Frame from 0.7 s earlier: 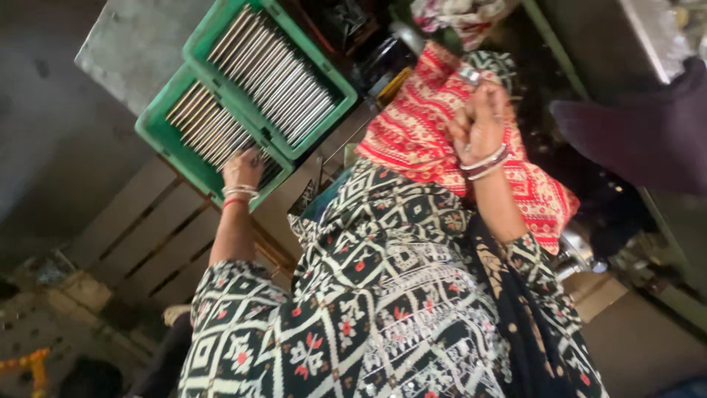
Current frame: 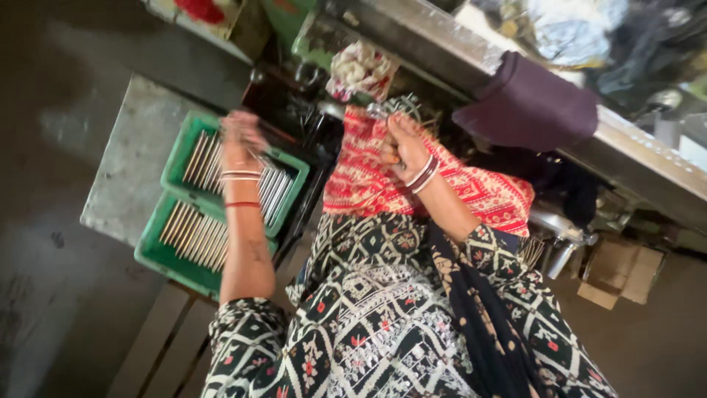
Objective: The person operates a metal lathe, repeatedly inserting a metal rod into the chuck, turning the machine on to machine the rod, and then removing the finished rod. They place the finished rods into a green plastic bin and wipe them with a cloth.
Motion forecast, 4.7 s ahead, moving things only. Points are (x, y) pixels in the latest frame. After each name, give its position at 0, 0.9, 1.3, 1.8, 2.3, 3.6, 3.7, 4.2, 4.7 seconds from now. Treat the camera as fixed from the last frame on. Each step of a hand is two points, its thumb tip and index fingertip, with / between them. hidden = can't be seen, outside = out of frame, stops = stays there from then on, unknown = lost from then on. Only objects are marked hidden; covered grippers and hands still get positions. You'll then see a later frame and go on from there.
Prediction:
steel rod: (265, 161) (362, 165) (323, 153) (342, 138) hidden outside outside outside outside
small metal ring clamp: (378, 112) (379, 118) (385, 146) (392, 183) (515, 114) outside outside outside outside
left hand: (227, 113)/(239, 115) (384, 125)/(383, 111) (402, 158)/(402, 138) (415, 169)/(400, 167) (593, 91)/(544, 92) outside outside outside outside
right hand: (391, 116)/(394, 125) (410, 125)/(404, 131) (397, 146)/(396, 162) (403, 169)/(394, 197) (558, 172)/(555, 173) outside outside outside outside

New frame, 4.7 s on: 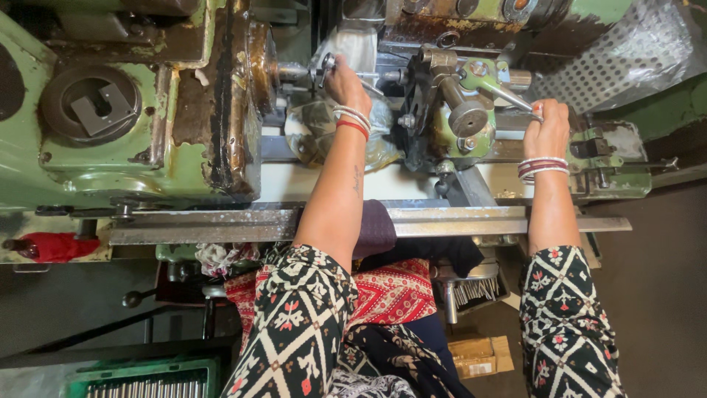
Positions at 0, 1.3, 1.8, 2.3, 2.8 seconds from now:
steel rod: (365, 85) (347, 73) (345, 77) stops
steel rod: hidden (358, 94) (358, 99) (373, 98) (133, 336)
small metal ring clamp: (326, 66) (316, 72) (312, 75) (317, 77) hidden
left hand: (328, 39)/(337, 46) (310, 40)/(322, 37) (312, 43)/(327, 42) (399, 105)/(388, 92) (113, 289)/(104, 283)
right hand: (538, 100)/(535, 98) (536, 100)/(535, 94) (553, 120)/(554, 101) (539, 231)/(542, 224) (465, 278)/(464, 264)

